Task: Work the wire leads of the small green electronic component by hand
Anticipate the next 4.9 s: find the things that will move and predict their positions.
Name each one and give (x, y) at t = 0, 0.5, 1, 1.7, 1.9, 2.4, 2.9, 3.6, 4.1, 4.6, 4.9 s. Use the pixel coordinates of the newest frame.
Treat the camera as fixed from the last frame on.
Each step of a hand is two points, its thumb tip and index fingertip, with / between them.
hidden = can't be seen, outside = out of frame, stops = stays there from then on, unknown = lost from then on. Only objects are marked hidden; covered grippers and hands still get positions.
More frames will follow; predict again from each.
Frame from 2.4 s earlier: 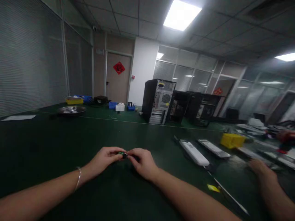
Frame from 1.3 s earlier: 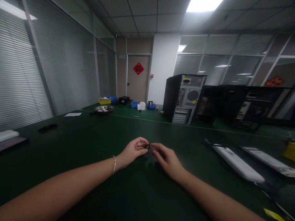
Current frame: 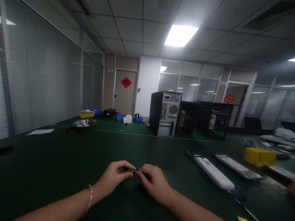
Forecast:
small screwdriver with black handle: (140, 173) (140, 172) (142, 170) (143, 179) (143, 177) (146, 174) (146, 174) (143, 178) (143, 178) (151, 170) (147, 170)
small green circuit board: (130, 171) (131, 168) hidden hidden hidden (138, 174) (137, 173) (135, 177) (135, 176) (133, 172) (132, 169)
small black plastic casing: (130, 171) (132, 171) (133, 184) (133, 183) (134, 180) (135, 176) (134, 174) (134, 177) (134, 177) (132, 168) (132, 169)
left hand: (134, 176)/(136, 170) (133, 171)/(135, 166) (136, 179)/(141, 184) (137, 193)/(137, 183) (136, 190)/(138, 178) (138, 186)/(140, 171) (138, 184)/(139, 171) (137, 177)/(138, 173) (136, 175)/(138, 172) (133, 168)/(137, 163) (133, 170)/(138, 163)
right hand: (140, 174)/(138, 179) (140, 172)/(138, 176) (142, 171)/(140, 174) (138, 191)/(138, 181) (139, 189)/(138, 178) (138, 181)/(138, 172) (137, 180)/(137, 170) (136, 184)/(135, 175) (137, 183)/(134, 173) (144, 166)/(142, 175) (143, 168)/(141, 174)

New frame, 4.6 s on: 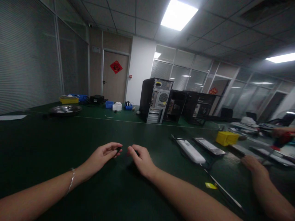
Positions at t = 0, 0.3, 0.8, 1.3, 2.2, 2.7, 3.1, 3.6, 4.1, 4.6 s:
small screwdriver with black handle: (136, 152) (133, 151) (127, 154) (127, 154) (128, 155) (128, 154) (128, 155) (128, 151) (126, 154) (127, 156)
small black plastic casing: (118, 150) (118, 152) (118, 154) (118, 154) (120, 155) (121, 152) (121, 158) (119, 152) (116, 153) (117, 155)
left hand: (119, 150)/(123, 146) (118, 152)/(124, 146) (118, 152)/(123, 150) (120, 156)/(124, 150) (121, 156)/(124, 151) (120, 153)/(124, 147) (120, 158)/(124, 150) (119, 152)/(120, 148) (121, 155)/(121, 151) (119, 157)/(122, 153)
right hand: (129, 148)/(128, 156) (129, 150)/(127, 156) (126, 156)/(123, 156) (126, 155)/(123, 156) (126, 156)/(123, 157) (126, 156)/(123, 157) (126, 156)/(123, 157) (127, 153)/(126, 158) (125, 156)/(126, 160) (125, 157)/(126, 162)

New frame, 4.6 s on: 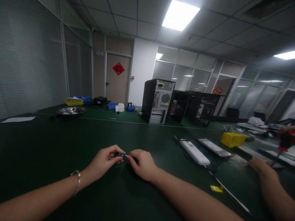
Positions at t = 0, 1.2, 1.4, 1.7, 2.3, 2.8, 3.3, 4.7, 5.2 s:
small screwdriver with black handle: (130, 157) (132, 152) (131, 152) (134, 153) (132, 158) (136, 154) (135, 156) (134, 150) (131, 156)
small green circuit board: (120, 155) hidden hidden (125, 164) (127, 165) (129, 154) (126, 156) (122, 151) hidden
small black plastic casing: (120, 156) (124, 163) (124, 164) (123, 163) (123, 163) (122, 153) (124, 156) (120, 152) (121, 155)
left hand: (123, 158)/(125, 154) (125, 165)/(127, 164) (125, 163)/(128, 166) (124, 158)/(129, 160) (125, 172)/(126, 163) (124, 160)/(125, 149) (126, 164)/(128, 152) (125, 155)/(128, 148) (125, 156)/(127, 153)
right hand: (129, 158)/(129, 163) (131, 153)/(131, 159) (131, 153)/(130, 159) (131, 155)/(130, 157) (127, 169)/(127, 162) (129, 159)/(130, 152) (127, 161)/(127, 154) (132, 152)/(129, 148) (128, 156)/(126, 151)

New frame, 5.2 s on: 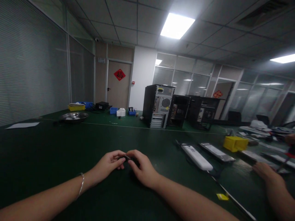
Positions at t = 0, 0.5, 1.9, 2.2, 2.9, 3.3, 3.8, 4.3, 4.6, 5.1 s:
small green circuit board: hidden hidden (119, 156) (121, 157) (122, 160) (122, 160) (122, 160) (122, 160) stops
right hand: (129, 160)/(127, 155) (137, 145)/(137, 157) (130, 159)/(126, 161) (132, 160)/(129, 162) (132, 164)/(128, 164) (132, 164)/(127, 164) (131, 163)/(127, 163) (129, 162)/(129, 165) stops

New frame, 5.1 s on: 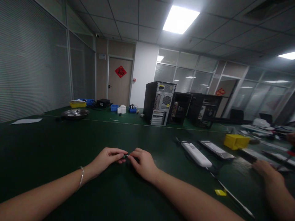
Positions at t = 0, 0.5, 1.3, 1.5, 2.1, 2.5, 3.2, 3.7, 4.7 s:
left hand: (126, 155)/(129, 153) (125, 157)/(128, 156) (125, 157)/(128, 156) (125, 158)/(128, 156) (125, 159)/(129, 158) (123, 153)/(128, 148) (124, 155)/(128, 147) (124, 154)/(127, 148) (125, 159)/(128, 154)

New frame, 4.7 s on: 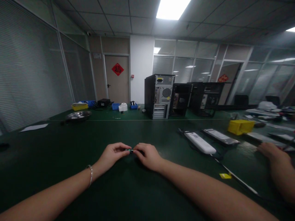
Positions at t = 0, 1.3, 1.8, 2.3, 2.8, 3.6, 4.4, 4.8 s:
small green circuit board: (129, 150) hidden (132, 161) (132, 161) (134, 150) (132, 151) stops
small black plastic casing: (130, 151) (128, 156) (127, 157) (128, 159) (129, 152) stops
left hand: (129, 153)/(131, 149) (131, 156)/(134, 158) (133, 165)/(129, 157) (133, 167)/(133, 159) (129, 158)/(132, 148) (132, 159)/(135, 147) (131, 155)/(135, 148) (132, 154)/(135, 147)
right hand: (135, 152)/(133, 154) (135, 150)/(134, 152) (136, 161)/(132, 155) (135, 162)/(133, 156) (135, 155)/(135, 148) (133, 158)/(133, 149) (132, 160)/(131, 153) (131, 161)/(131, 151)

